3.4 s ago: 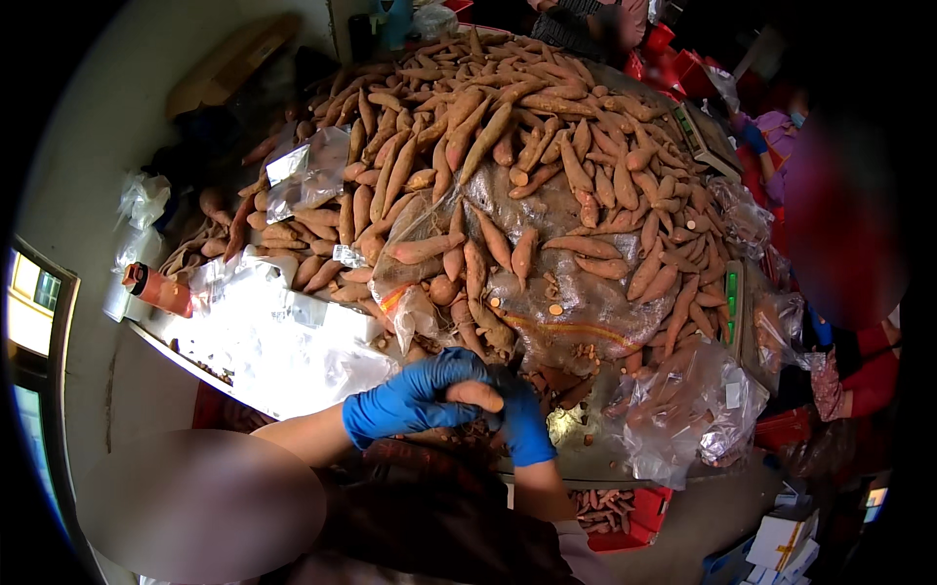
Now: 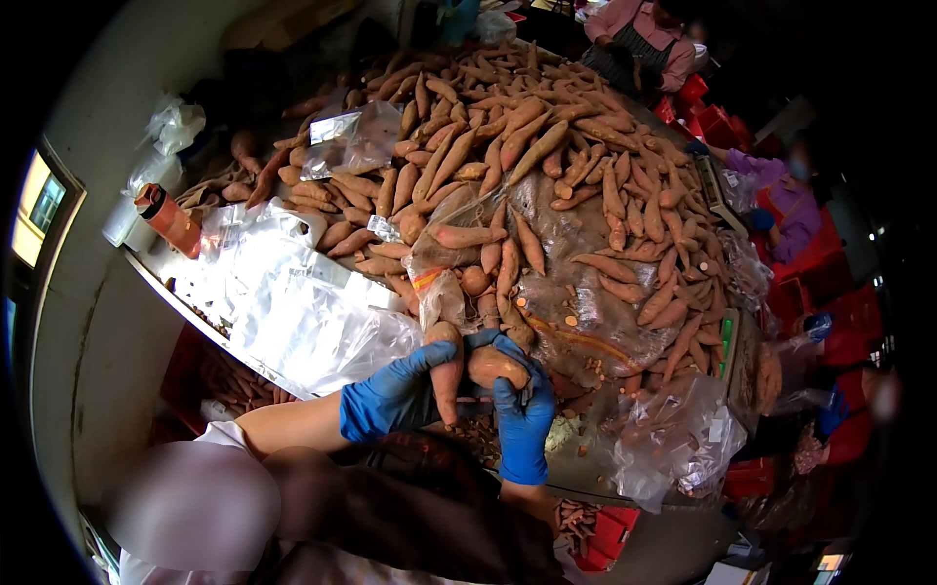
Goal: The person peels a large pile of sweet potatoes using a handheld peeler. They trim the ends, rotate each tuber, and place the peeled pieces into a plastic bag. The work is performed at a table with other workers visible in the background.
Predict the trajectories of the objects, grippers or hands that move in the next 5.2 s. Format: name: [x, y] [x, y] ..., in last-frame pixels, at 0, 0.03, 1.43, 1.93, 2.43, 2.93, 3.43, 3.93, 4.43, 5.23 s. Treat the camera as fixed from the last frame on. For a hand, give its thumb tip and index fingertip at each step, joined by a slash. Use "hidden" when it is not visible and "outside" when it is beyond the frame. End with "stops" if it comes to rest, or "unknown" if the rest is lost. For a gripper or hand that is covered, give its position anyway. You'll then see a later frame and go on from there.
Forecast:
small peeling knife: hidden hidden [410, 354] [468, 376] [503, 240] [572, 197] hidden hidden hidden hidden
tapered pinkish sweet potato: [444, 374] [443, 378] [336, 354] [348, 370] stops
short plump sweet potato: [498, 369] [497, 371] [362, 332] [344, 349] stops
clear plastic bag: hidden hidden [383, 363] [379, 368] [356, 345] stops
left hand: [455, 345]/[497, 340] [457, 352]/[494, 342] [355, 346]/[363, 321] [353, 359]/[353, 340] [449, 390]/[464, 381] [433, 383]/[446, 377] [433, 364]/[445, 359] [442, 358]/[445, 354] [431, 355]/[443, 351] [452, 411]/[462, 407]
right hand: [493, 375]/[505, 351] [495, 377]/[504, 354] [409, 363]/[410, 332] [459, 376]/[452, 367] [488, 258]/[511, 234] [558, 194]/[562, 194] [522, 106]/[535, 93] [496, 128]/[517, 118] [509, 155]/[532, 149] [556, 337]/[570, 306]

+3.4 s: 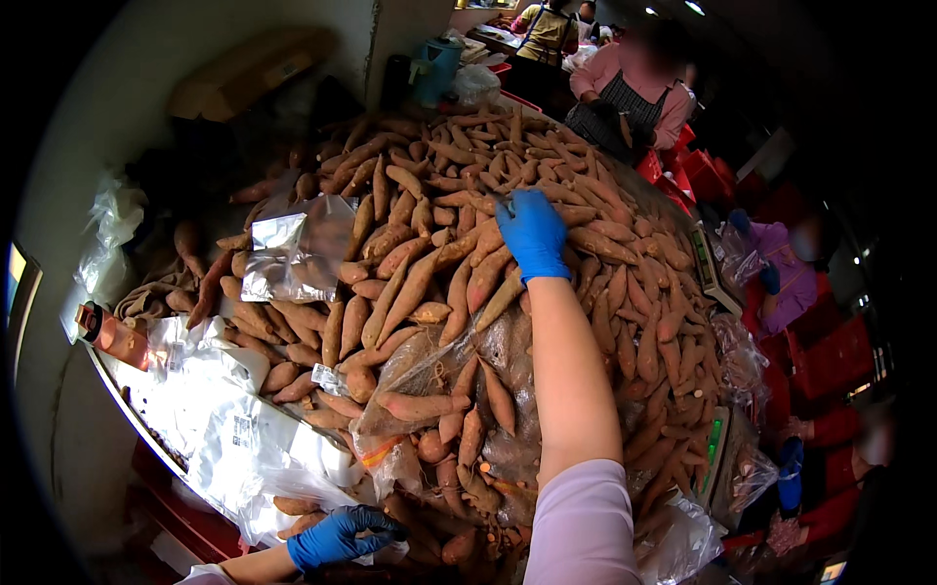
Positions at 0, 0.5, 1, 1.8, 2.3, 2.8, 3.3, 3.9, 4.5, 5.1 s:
small peeling knife: hidden hidden hidden hidden hidden [505, 530] [516, 502] [514, 505] [513, 508] hidden
small tan sweet potato: hidden hidden hidden hidden hidden [456, 526] [471, 557] hidden hidden hidden
slender tan sweet potato: hidden hidden hidden hidden hidden hidden hidden [498, 519] [462, 564] [381, 507]
left hand: [391, 541]/[404, 532] [400, 537]/[404, 529] [389, 533]/[402, 524] [412, 583]/[423, 574] outside/[426, 575] [468, 547]/[480, 521] [473, 571]/[487, 555] [459, 571]/[487, 519] outside/[463, 553] [408, 526]/[426, 517]
right hand: [502, 212]/[519, 193] [470, 236]/[496, 216] [482, 285]/[512, 266] [526, 498]/[544, 471] [534, 508]/[554, 487] [490, 539]/[494, 526] [509, 511]/[504, 505] [473, 542]/[473, 526] [508, 512]/[511, 511] [509, 442]/[505, 438]

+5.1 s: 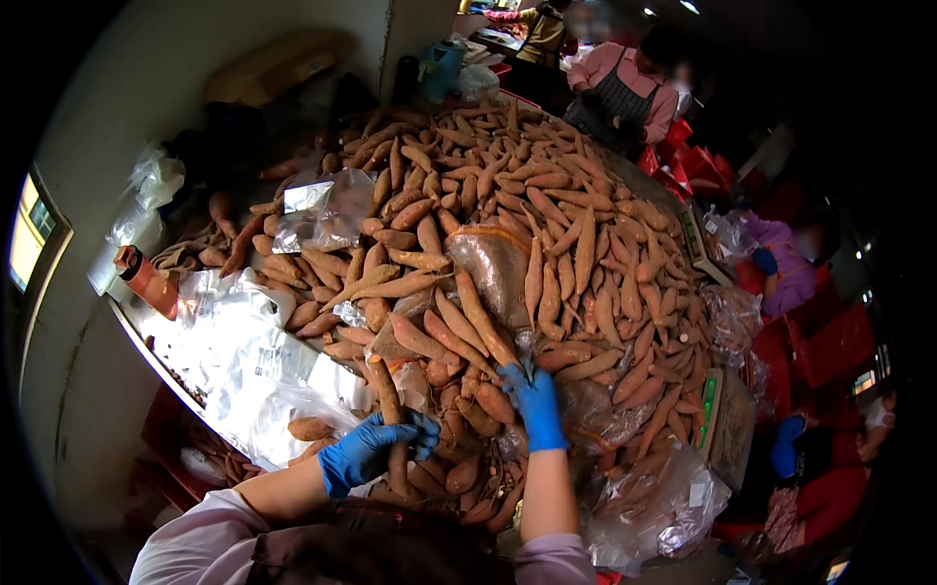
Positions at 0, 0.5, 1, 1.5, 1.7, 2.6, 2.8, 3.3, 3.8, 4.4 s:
small peeling knife: hidden hidden [514, 432] [525, 463] [523, 450] [430, 442] [413, 440] [493, 435] [490, 462] [477, 369]
slender tan sweet potato: [391, 417] [427, 388] [434, 436] [394, 398] [399, 407] [235, 390] [302, 428] [328, 412] hidden hidden
very long curved sweet potato: [482, 319] [455, 400] [475, 442] [442, 390] [444, 398] [259, 367] [342, 441] [351, 400] hidden hidden
clear plastic bag: [325, 417] [325, 417] [325, 417] [325, 417] [325, 417] [347, 447] [356, 469] [337, 411] [353, 428] [332, 413]
left hand: [415, 430]/[432, 425] [454, 404]/[465, 393] [454, 479]/[463, 448] [406, 370]/[434, 349] [409, 381]/[437, 359] [246, 388]/[269, 348] [326, 458]/[339, 429] [289, 409]/[299, 352] [291, 482]/[316, 456] [432, 486]/[458, 483]
right hand: [508, 368]/[505, 368] [459, 487]/[457, 479] [530, 428]/[532, 413] [513, 446]/[501, 441] [509, 436]/[503, 429] [399, 471]/[418, 426] [400, 462]/[397, 431] [464, 457]/[454, 428] [472, 463]/[463, 448] [474, 365]/[482, 361]

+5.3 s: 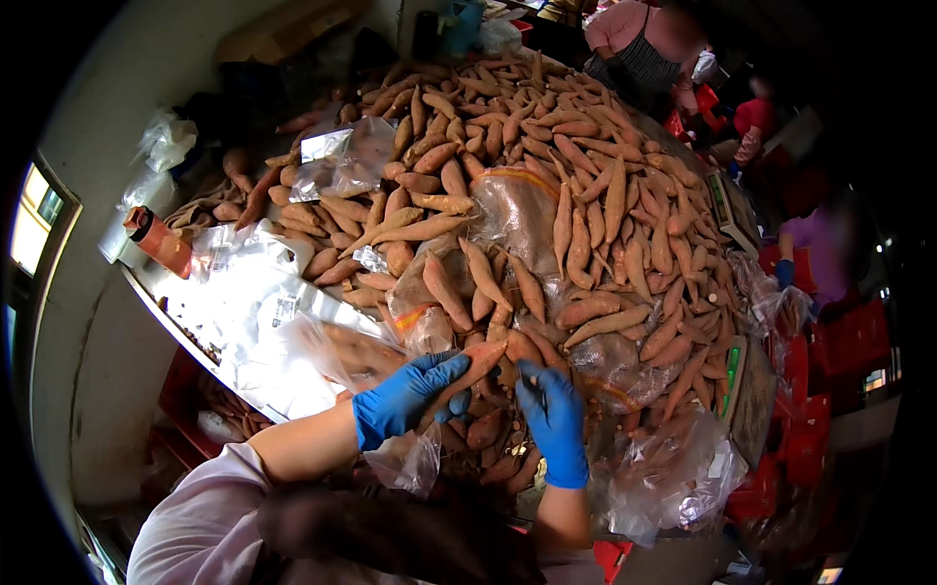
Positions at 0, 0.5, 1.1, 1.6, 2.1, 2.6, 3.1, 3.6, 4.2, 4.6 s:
small peeling knife: [534, 389] [536, 323] hidden hidden [515, 354] [514, 378] [513, 404] [446, 386] [812, 456] hidden
reddish sweet potato: [468, 371] [452, 383] [420, 334] [441, 368] [444, 384] [288, 388] hidden hidden hidden hidden
pointed tan sweet potato: [485, 272] [485, 272] [449, 336] [460, 388] [493, 371] [338, 403] hidden hidden hidden hidden
clear plastic bag: [351, 358] [351, 358] [351, 358] [351, 358] [351, 358] [351, 358] [359, 365] [360, 369] [671, 450] [656, 427]
left hand: [463, 355]/[483, 373] [458, 412]/[480, 396] [440, 332]/[463, 331] [459, 378]/[471, 375] [466, 415]/[477, 383] [314, 437]/[372, 401] [326, 355]/[338, 280] [267, 316]/[274, 315] [333, 375]/[356, 356] [360, 402]/[369, 391]
right hand: [520, 398]/[517, 382] [520, 317]/[523, 312] [444, 398]/[464, 397] [435, 441]/[441, 434] [523, 361]/[518, 345] [422, 472]/[455, 398] [480, 420]/[471, 394] [415, 408]/[374, 384] [807, 435]/[812, 386] [713, 415]/[709, 402]

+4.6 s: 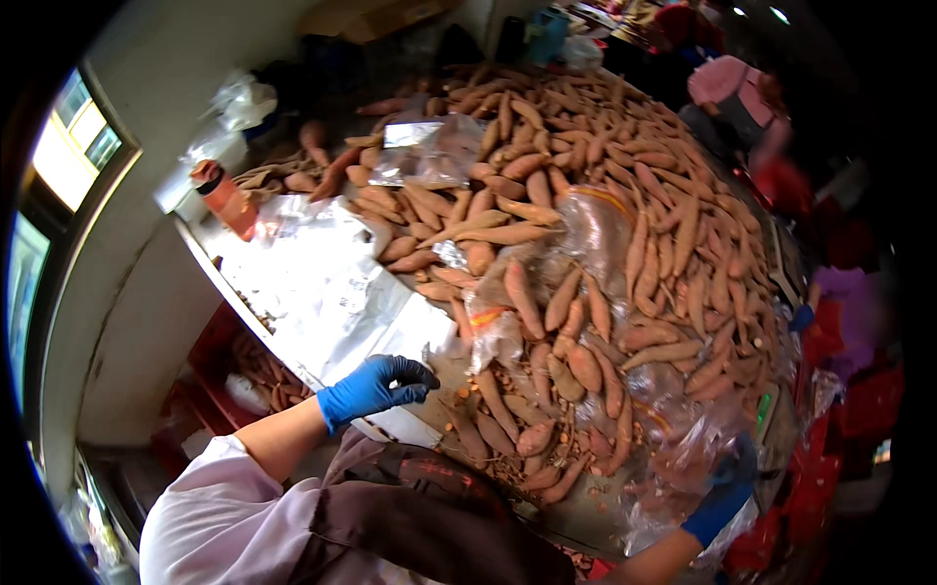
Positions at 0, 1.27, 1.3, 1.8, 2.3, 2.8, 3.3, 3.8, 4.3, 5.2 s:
small peeling knife: hidden hidden hidden hidden [651, 437] [611, 442] [559, 446] [581, 448] [586, 447] [673, 436]
clear plastic bag: [373, 333] [391, 376] [392, 375] [409, 355] [613, 384] [667, 444] [586, 425] [560, 436] [573, 445] [581, 423]
left hand: [424, 393]/[433, 383] [370, 354]/[369, 354] [369, 351]/[367, 351] [381, 370]/[379, 360] [372, 365]/[376, 351] [370, 334]/[376, 326] [517, 437]/[511, 434] [525, 420]/[524, 417] [534, 446]/[537, 437] [451, 396]/[463, 359]
right hand: [745, 452]/[742, 439] [416, 383]/[409, 370] [421, 381]/[414, 368] [464, 369]/[458, 369] [638, 414]/[641, 410] [664, 465]/[665, 464] [536, 433]/[540, 421] [546, 430]/[547, 426] [546, 428]/[552, 417] [649, 418]/[656, 414]

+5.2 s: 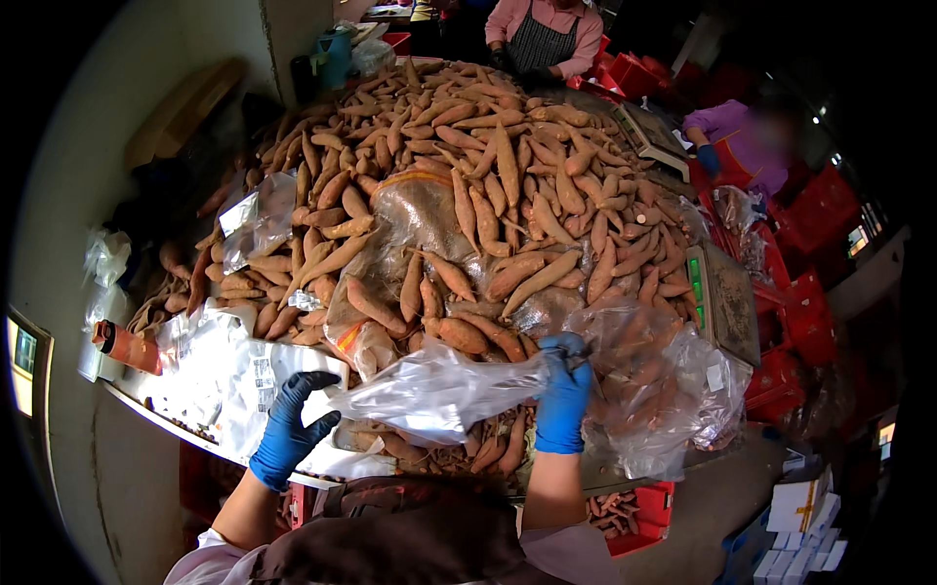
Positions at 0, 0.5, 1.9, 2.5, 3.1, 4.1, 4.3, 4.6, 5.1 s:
small peeling knife: [577, 355] hidden hidden [478, 356] [504, 388] [514, 387] [515, 387] [510, 392] [499, 403]
long yellowish sweet potato: [507, 165] [507, 165] [446, 283] [434, 374] [440, 380] [423, 409] [370, 372] [383, 388] [408, 385]
slender brown sweet potato: [536, 370] [536, 370] [536, 370] [536, 370] [536, 370] [536, 370] [536, 370] [542, 368] [441, 375]
clear plastic bag: [447, 392] [348, 425] [351, 466] [351, 466] [351, 466] [351, 466] [351, 466] [351, 466] hidden
left hand: [342, 421]/[333, 384] [280, 405]/[288, 398] [410, 344]/[409, 299] [441, 401]/[450, 378] [434, 403]/[433, 371] [422, 420]/[433, 396] [403, 403]/[405, 379] [385, 369]/[400, 355] [448, 408]/[445, 383]
right hand: [541, 351]/[544, 344] [413, 417]/[409, 401] [474, 336]/[461, 338] [483, 361]/[480, 356] [469, 374]/[466, 359] [463, 380]/[466, 369] [502, 381]/[506, 370] [543, 395]/[552, 388] [467, 407]/[472, 393]

